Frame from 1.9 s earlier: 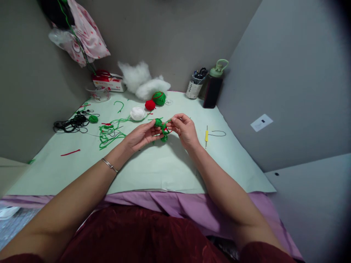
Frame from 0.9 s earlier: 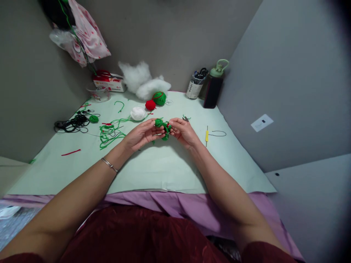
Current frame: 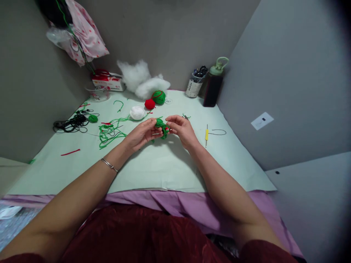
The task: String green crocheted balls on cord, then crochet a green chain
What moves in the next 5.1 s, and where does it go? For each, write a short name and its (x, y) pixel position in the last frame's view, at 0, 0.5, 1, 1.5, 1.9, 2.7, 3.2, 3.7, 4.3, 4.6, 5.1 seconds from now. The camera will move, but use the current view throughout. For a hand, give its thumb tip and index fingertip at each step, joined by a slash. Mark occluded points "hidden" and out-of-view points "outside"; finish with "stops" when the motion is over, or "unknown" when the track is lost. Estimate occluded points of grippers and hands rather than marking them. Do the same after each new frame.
green crocheted ball cluster with red and white trim: (163, 128) (159, 129) (157, 135) (158, 137) (160, 141) (158, 141) (156, 139) (154, 136) (154, 134) stops
thin metal yarn needle: hidden hidden (163, 126) (164, 126) (167, 128) (171, 113) (175, 111) (168, 116) (160, 126) stops
left hand: (158, 119)/(158, 124) (156, 116)/(156, 123) (159, 119)/(158, 127) (164, 124)/(162, 128) (167, 127)/(165, 135) (168, 130)/(162, 134) (161, 124)/(163, 128) (158, 120)/(160, 124) (156, 118)/(159, 123) (158, 119)/(157, 123) (160, 123)/(160, 122)
right hand: (166, 123)/(166, 121) (162, 126)/(163, 125) (165, 123)/(164, 125) (164, 122)/(166, 125) (168, 117)/(171, 121) (170, 115)/(171, 119) (173, 114)/(173, 116) (170, 116)/(168, 118) (161, 126)/(161, 131) stops

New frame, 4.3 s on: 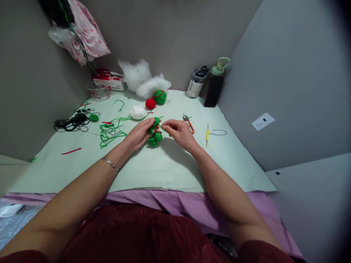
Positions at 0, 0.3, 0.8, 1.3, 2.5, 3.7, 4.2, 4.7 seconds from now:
green crocheted ball cluster with red and white trim: (155, 134) (155, 133) (157, 133) (159, 132) (156, 139) (155, 139) (156, 139) (157, 141)
thin metal yarn needle: (161, 126) (161, 126) (162, 125) (163, 125) (165, 128) (166, 126) (167, 123) (169, 121)
left hand: (157, 118)/(160, 122) (159, 119)/(158, 123) (161, 123)/(161, 122) (160, 122)/(161, 121) (168, 130)/(165, 133) (167, 131)/(163, 134) (167, 129)/(164, 129) (168, 132)/(166, 132)
right hand: (162, 126)/(162, 131) (162, 127)/(162, 132) (163, 125)/(162, 129) (162, 125)/(162, 127) (165, 126)/(165, 128) (164, 122)/(166, 124) (164, 125)/(165, 127) (167, 118)/(171, 122)

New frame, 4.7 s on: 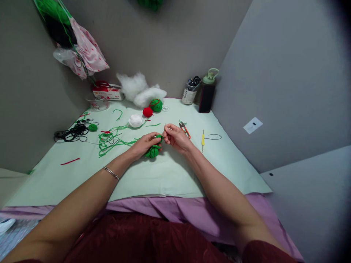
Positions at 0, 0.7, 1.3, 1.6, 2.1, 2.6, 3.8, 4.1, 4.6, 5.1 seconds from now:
green crocheted ball cluster with red and white trim: (154, 148) (152, 140) (151, 140) (151, 140) (152, 138) (152, 138) (152, 134) (152, 140) (153, 136) (152, 135)
thin metal yarn needle: (165, 128) (159, 129) (158, 132) (158, 133) (158, 133) (158, 133) (159, 132) (158, 132) (158, 132) hidden
left hand: (164, 139)/(163, 139) (153, 127)/(157, 130) (153, 127)/(157, 130) (153, 126)/(157, 127) (152, 125)/(157, 125) (152, 125)/(157, 126) (155, 131)/(156, 125) stops
right hand: (163, 126)/(167, 129) (161, 130)/(161, 132) (160, 134)/(160, 136) (161, 135)/(160, 137) (160, 134)/(159, 136) (160, 134)/(160, 136) (159, 132)/(159, 133) stops

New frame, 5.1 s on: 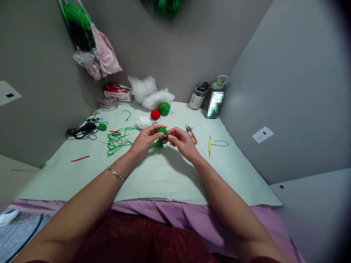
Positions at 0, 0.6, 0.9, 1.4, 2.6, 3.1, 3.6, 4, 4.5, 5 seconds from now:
green crocheted ball cluster with red and white trim: (162, 138) (163, 139) (162, 143) (158, 148) (157, 151) (158, 152) (159, 154) (160, 150) stops
orange thread snips: (191, 134) (191, 134) (191, 134) (191, 134) (191, 134) (191, 134) (191, 134) (190, 131) (184, 130) (173, 139)
left hand: (165, 133)/(166, 127) (167, 136)/(166, 130) (169, 143)/(168, 136) (169, 143)/(165, 140) (169, 140)/(165, 142) (169, 141)/(167, 143) (170, 143)/(169, 143) (168, 141)/(170, 139) (166, 140)/(168, 131) (167, 141)/(169, 130)
right hand: (167, 136)/(167, 136) (166, 138)/(168, 135) (168, 140)/(169, 136) (167, 139)/(168, 140) (175, 130)/(173, 130) (172, 132)/(173, 141) (171, 133)/(173, 140) (188, 133)/(189, 132) (184, 127)/(182, 133) (170, 137)/(172, 145)

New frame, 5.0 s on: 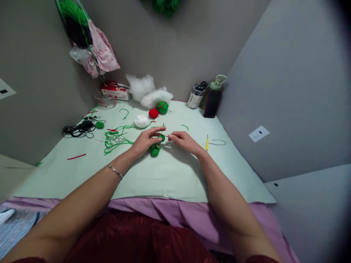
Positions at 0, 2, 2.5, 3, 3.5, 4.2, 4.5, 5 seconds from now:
orange thread snips: (171, 137) (181, 136) stops
left hand: (164, 140)/(166, 129) (159, 132)/(160, 123) (159, 131)/(160, 125) (156, 131)/(157, 125) (157, 133)/(157, 125) (157, 128)/(158, 127) (160, 130)/(159, 131) (161, 132)/(160, 125)

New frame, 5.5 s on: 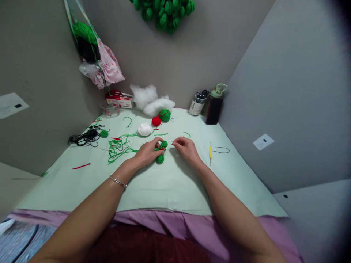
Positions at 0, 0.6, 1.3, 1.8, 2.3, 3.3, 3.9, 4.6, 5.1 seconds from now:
green crocheted ball cluster with red and white trim: (160, 151) (162, 149) (156, 142) (162, 148) (162, 148) (162, 148) (162, 148) hidden hidden
small green crocheted ball: (104, 134) (104, 134) (104, 134) (104, 134) (106, 133) (166, 139) (168, 143) (166, 150) (166, 149)
left hand: (164, 152)/(165, 144) (168, 141)/(171, 145) (163, 142)/(162, 140) (156, 138)/(157, 131) (108, 136)/(113, 132) (166, 135)/(171, 137) (172, 138)/(168, 145) (168, 139)/(170, 147) (169, 141)/(172, 142)
right hand: (172, 144)/(173, 145) (169, 143)/(169, 139) (173, 149)/(172, 151) (176, 147)/(174, 147) (176, 139)/(176, 139) (176, 138)/(178, 141) (171, 141)/(173, 143) (167, 142)/(169, 143) (175, 137)/(176, 137)

